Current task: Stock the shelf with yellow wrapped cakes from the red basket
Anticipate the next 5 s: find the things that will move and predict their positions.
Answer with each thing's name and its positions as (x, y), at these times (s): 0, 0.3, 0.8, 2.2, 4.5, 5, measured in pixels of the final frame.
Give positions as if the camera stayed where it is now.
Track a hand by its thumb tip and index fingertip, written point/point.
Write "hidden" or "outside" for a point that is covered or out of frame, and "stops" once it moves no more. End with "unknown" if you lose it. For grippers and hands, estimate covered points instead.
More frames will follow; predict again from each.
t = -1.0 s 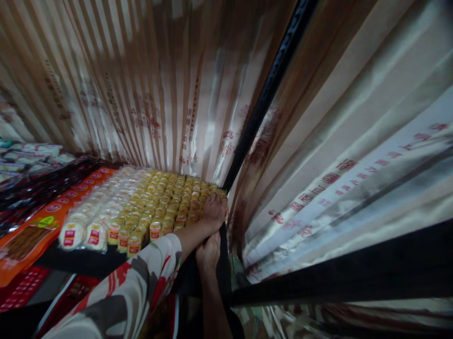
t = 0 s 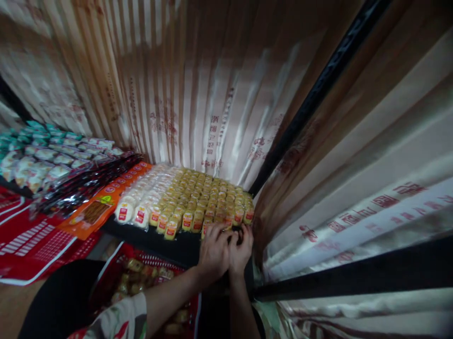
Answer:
yellow wrapped cake: (171, 229) (171, 229) (171, 229) (250, 222) (249, 216) (248, 218)
left hand: (225, 242)/(234, 234) (171, 242)/(174, 229) (168, 240)/(166, 226) (249, 221)/(249, 214) (248, 233)/(251, 229) (177, 241)/(177, 223)
right hand: (237, 233)/(241, 224) (202, 235)/(198, 228) (178, 241)/(176, 229) (243, 247)/(251, 233) (243, 230)/(241, 223) (188, 240)/(183, 231)

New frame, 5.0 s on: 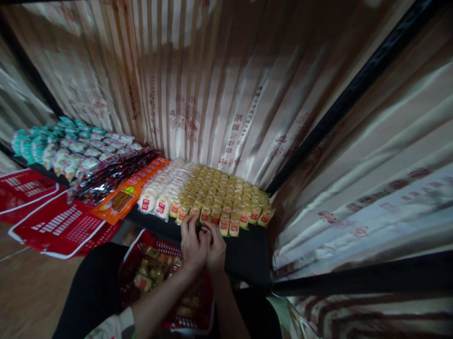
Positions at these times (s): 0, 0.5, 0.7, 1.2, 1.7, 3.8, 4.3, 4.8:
yellow wrapped cake: (182, 216) (183, 214) (183, 216) (192, 216) (249, 224) (265, 218) stops
left hand: (199, 232)/(199, 216) (181, 227)/(177, 212) (181, 225)/(178, 213) (192, 220)/(185, 212) (246, 227)/(249, 216) (264, 227)/(268, 230) (250, 239)/(256, 235) (187, 228)/(188, 217)
right hand: (209, 232)/(203, 223) (190, 226)/(189, 212) (190, 226)/(188, 212) (201, 227)/(198, 215) (251, 243)/(256, 229) unknown

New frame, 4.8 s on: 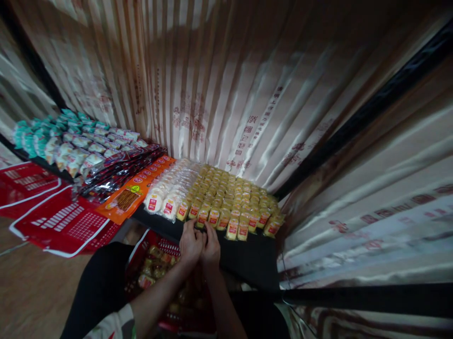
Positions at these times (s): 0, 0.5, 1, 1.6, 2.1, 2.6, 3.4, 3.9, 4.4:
yellow wrapped cake: (202, 218) (199, 221) (216, 223) (273, 238) (276, 235) (270, 228) (271, 227) stops
left hand: (196, 232)/(197, 219) (198, 228)/(195, 220) (214, 233)/(210, 222) (268, 243)/(268, 233) (272, 240)/(272, 231) (263, 232)/(262, 224) (264, 232)/(265, 223) (262, 228)/(261, 223) (267, 233)/(268, 229)
right hand: (206, 234)/(204, 223) (206, 232)/(205, 222) (225, 243)/(222, 229) (267, 259)/(273, 247) (267, 255)/(276, 245) (268, 248)/(268, 235) (271, 244)/(275, 231) (270, 244)/(273, 232) (270, 245)/(271, 232)

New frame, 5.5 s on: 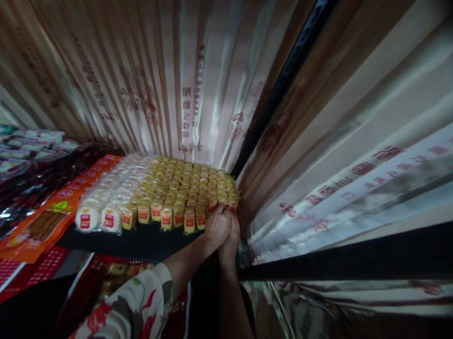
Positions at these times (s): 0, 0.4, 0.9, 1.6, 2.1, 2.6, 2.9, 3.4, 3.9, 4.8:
yellow wrapped cake: (128, 218) (128, 218) (128, 218) (127, 215) (141, 216) (154, 225) (180, 225) (210, 229) (225, 222) (234, 212)
left hand: (228, 216)/(233, 207) (229, 221)/(234, 218) (146, 236)/(150, 219) (122, 227)/(120, 211) (126, 230)/(131, 221) (147, 235)/(149, 228) (170, 239)/(174, 231) (201, 236)/(203, 235) (222, 221)/(222, 214) (230, 217)/(230, 207)
right hand: (226, 223)/(229, 211) (228, 225)/(230, 213) (171, 234)/(165, 223) (137, 229)/(135, 213) (139, 229)/(144, 217) (156, 238)/(158, 223) (178, 239)/(182, 226) (206, 238)/(211, 229) (225, 238)/(235, 224) (220, 232)/(230, 218)

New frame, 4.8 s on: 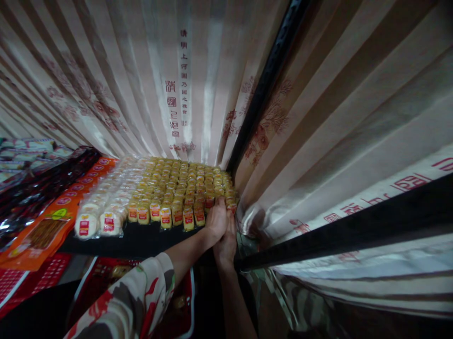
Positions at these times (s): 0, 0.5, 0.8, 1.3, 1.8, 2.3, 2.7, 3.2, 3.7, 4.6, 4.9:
yellow wrapped cake: (200, 216) (200, 216) (200, 216) (200, 216) (200, 216) (201, 216) (215, 214) (221, 208) stops
left hand: (227, 212)/(226, 202) (232, 215)/(238, 214) unknown
right hand: (219, 227)/(227, 212) (221, 226)/(217, 212) (218, 225)/(216, 213) (219, 227)/(218, 216) (199, 225)/(203, 211) (200, 224)/(206, 216) (213, 224)/(219, 217) (224, 228)/(228, 215) (221, 228)/(227, 213) stops

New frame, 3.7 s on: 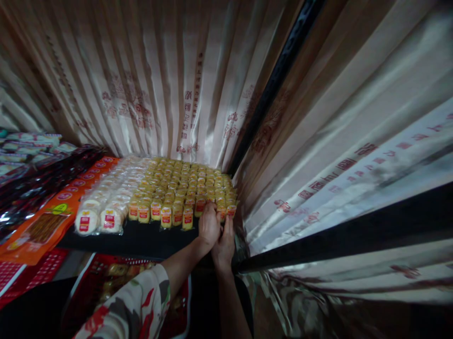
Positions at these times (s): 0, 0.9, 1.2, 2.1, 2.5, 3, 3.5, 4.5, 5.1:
yellow wrapped cake: (188, 218) (188, 218) (188, 218) (204, 214) (210, 210) stops
left hand: (218, 214)/(218, 209) (210, 225)/(211, 219) (189, 231)/(185, 224) (206, 224)/(199, 215) (212, 219)/(206, 211) (210, 218)/(209, 213) (210, 216)/(211, 212) (169, 230)/(170, 218) (172, 230)/(175, 218)
right hand: (220, 230)/(227, 215) (218, 229)/(225, 213) (218, 230)/(224, 214) (218, 230)/(225, 214) (222, 231)/(224, 216) (224, 231)/(226, 215) (221, 231)/(224, 214) (193, 227)/(192, 213) (185, 221)/(185, 212)

